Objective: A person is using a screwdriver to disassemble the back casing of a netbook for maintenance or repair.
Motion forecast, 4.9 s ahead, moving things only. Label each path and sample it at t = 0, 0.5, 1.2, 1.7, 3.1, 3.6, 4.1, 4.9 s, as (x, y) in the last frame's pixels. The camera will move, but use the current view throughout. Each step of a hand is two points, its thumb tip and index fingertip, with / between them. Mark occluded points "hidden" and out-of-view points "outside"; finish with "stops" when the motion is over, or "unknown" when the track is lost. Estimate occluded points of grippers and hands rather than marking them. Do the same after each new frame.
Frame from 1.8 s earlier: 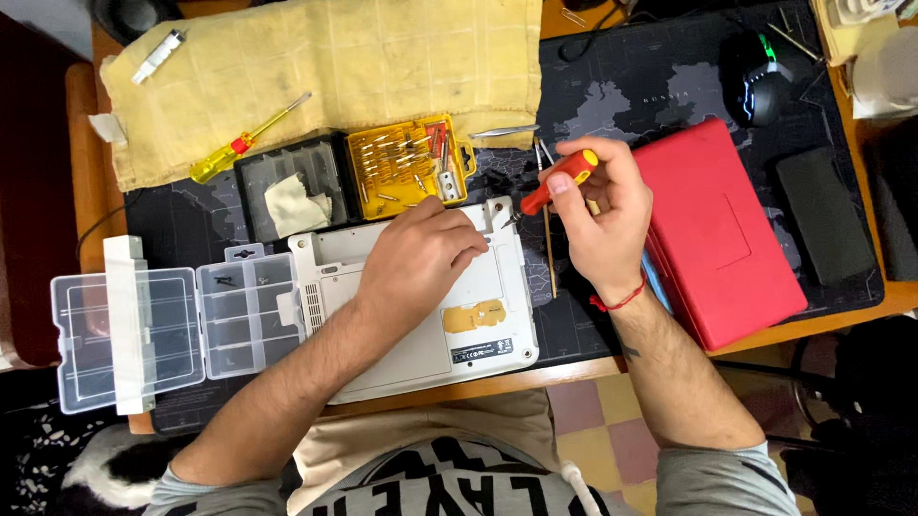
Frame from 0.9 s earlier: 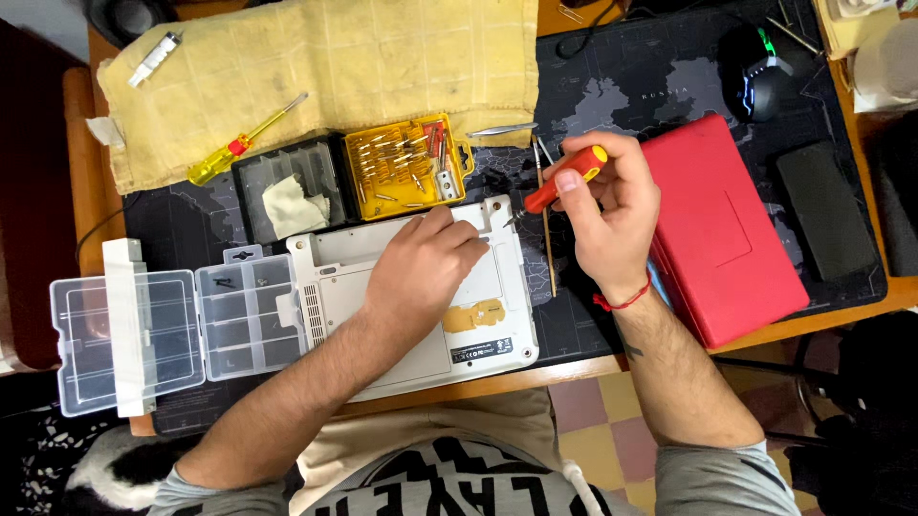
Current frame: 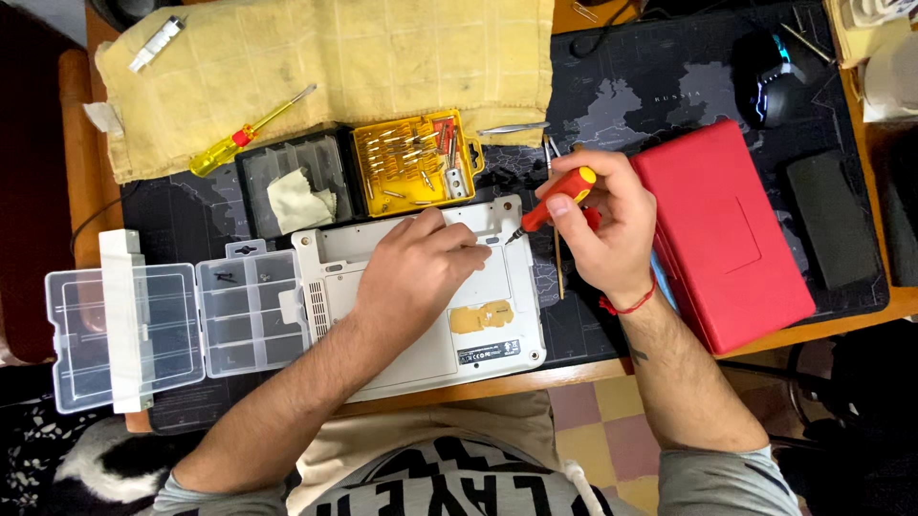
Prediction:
red and yellow screwdriver: (552, 204) (547, 207) (544, 207) (547, 205) (553, 201) (553, 201) (538, 205) (531, 237)
left hand: (464, 257)/(479, 262) (471, 252)/(481, 262) (479, 245)/(479, 249) (477, 241)/(478, 248) (469, 251)/(480, 251) stops
right hand: (553, 193)/(561, 165) (544, 196)/(551, 169) (543, 198)/(549, 169) (549, 191)/(556, 164) (556, 189)/(565, 158) (555, 189)/(564, 160) (553, 197)/(543, 161) (516, 253)/(525, 226)

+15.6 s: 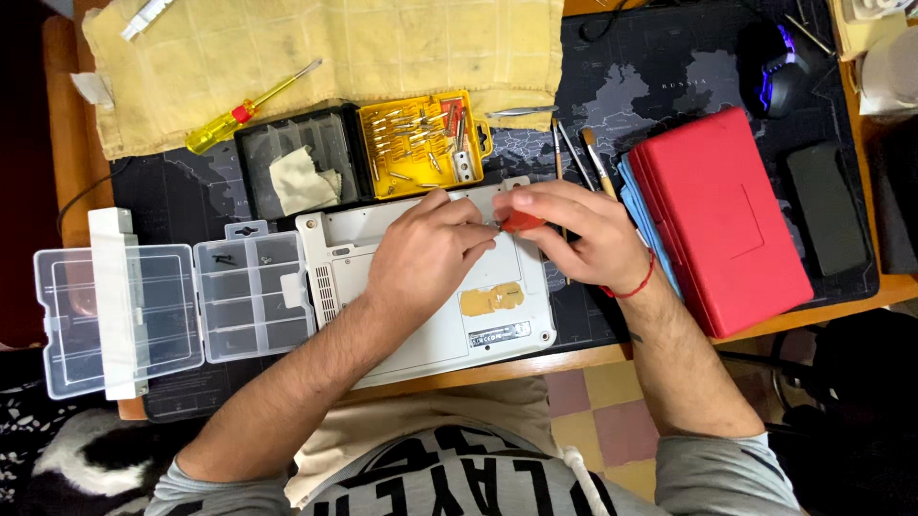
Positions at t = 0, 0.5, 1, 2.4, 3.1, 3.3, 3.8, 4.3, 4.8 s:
left hand: (487, 238)/(490, 239) (486, 235)/(488, 242) (489, 242)/(488, 244) (485, 256)/(494, 235) (476, 276)/(480, 254) (476, 271)/(482, 254) stops
right hand: (514, 226)/(505, 195) (512, 229)/(504, 202) (511, 241)/(509, 217) (507, 235)/(537, 211) (524, 213)/(514, 202) (498, 224)/(512, 192) (515, 221)/(514, 204) (494, 235)/(495, 200) (516, 210)/(519, 203)

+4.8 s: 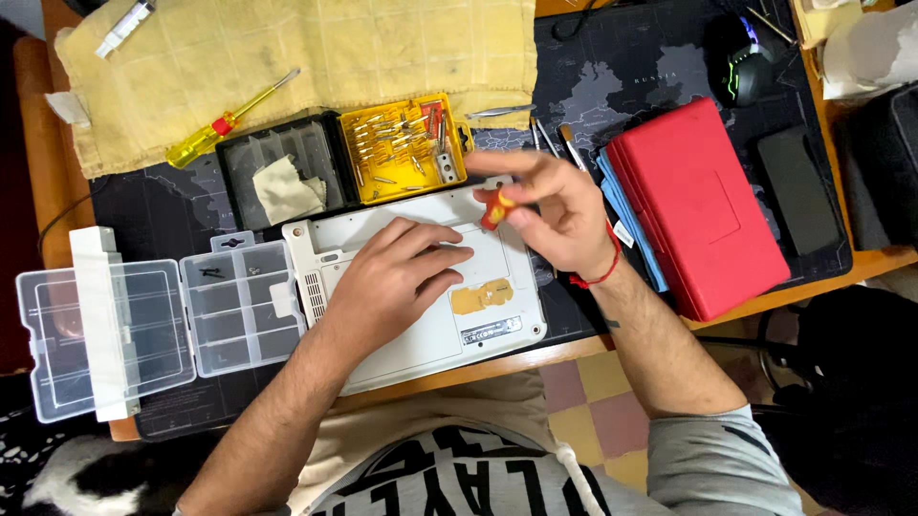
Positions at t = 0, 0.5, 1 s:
right hand: (501, 208)/(504, 201) (482, 222)/(506, 206) (474, 233)/(490, 215)

